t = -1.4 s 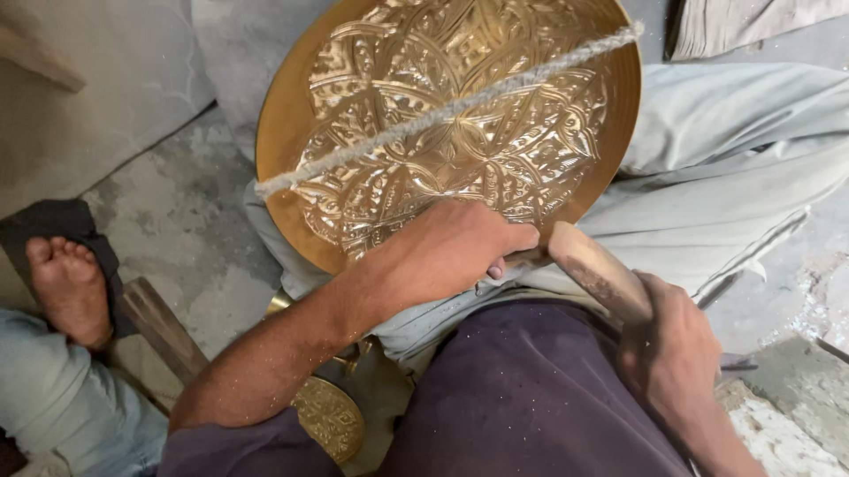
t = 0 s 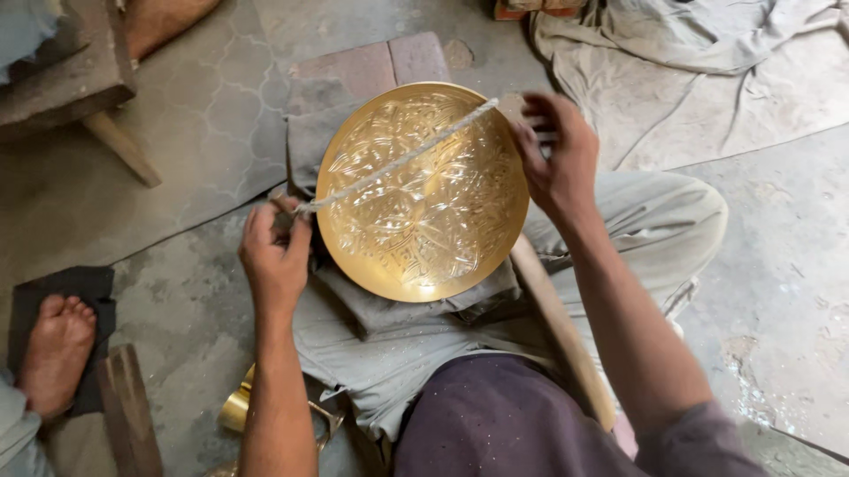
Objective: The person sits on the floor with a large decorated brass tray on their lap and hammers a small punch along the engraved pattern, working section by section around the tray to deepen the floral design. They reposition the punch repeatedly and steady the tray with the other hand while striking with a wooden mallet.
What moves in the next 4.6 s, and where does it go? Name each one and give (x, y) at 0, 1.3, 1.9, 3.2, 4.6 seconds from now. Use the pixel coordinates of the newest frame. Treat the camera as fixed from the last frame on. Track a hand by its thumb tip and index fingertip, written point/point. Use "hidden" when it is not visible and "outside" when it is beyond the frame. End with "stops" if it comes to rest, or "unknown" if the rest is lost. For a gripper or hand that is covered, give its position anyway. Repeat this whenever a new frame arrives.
wooden mallet stick: (561, 327) hidden (697, 16) (488, 77) (494, 83)
left hand: (303, 207)/(294, 197) (501, 162)/(479, 150) (500, 155)/(484, 154) (500, 157)/(486, 160) (496, 157)/(483, 162)
right hand: (509, 109)/(525, 85) (524, 325)/(535, 291) (709, 126)/(728, 101) (573, 45)/(545, 35) (581, 45)/(573, 42)

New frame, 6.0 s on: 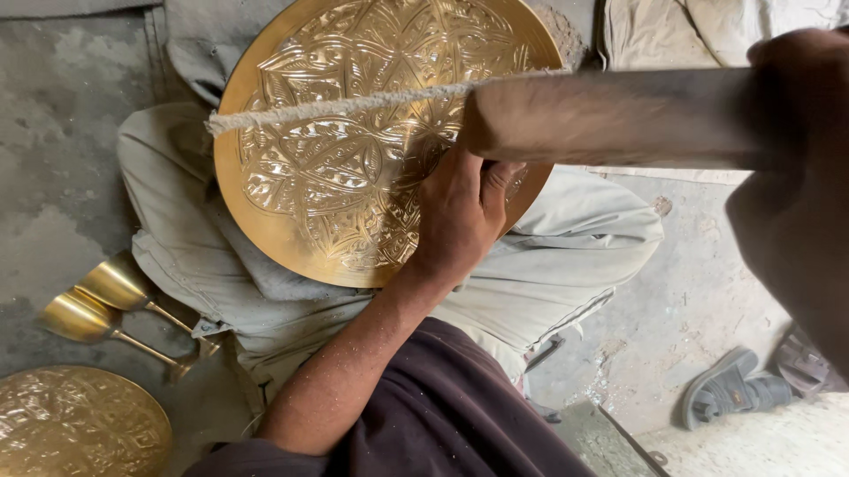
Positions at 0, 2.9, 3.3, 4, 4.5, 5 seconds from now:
wooden mallet stick: (637, 119) (482, 298) (482, 298) (552, 305) (576, 238) (595, 247)
small wooden-handled punch: hidden (114, 130) (100, 233) (479, 210) (481, 224) (484, 232)
left hand: (522, 160)/(502, 153) (181, 150)/(156, 132) (181, 221)/(135, 202) (478, 241)/(480, 198) (480, 247)/(491, 215) (480, 256)/(487, 226)
right hand: (792, 114)/(767, 71) (585, 71)/(600, 57) (533, 233)/(559, 223) (571, 352)/(591, 316) (612, 279)/(626, 244) (594, 284)/(603, 274)

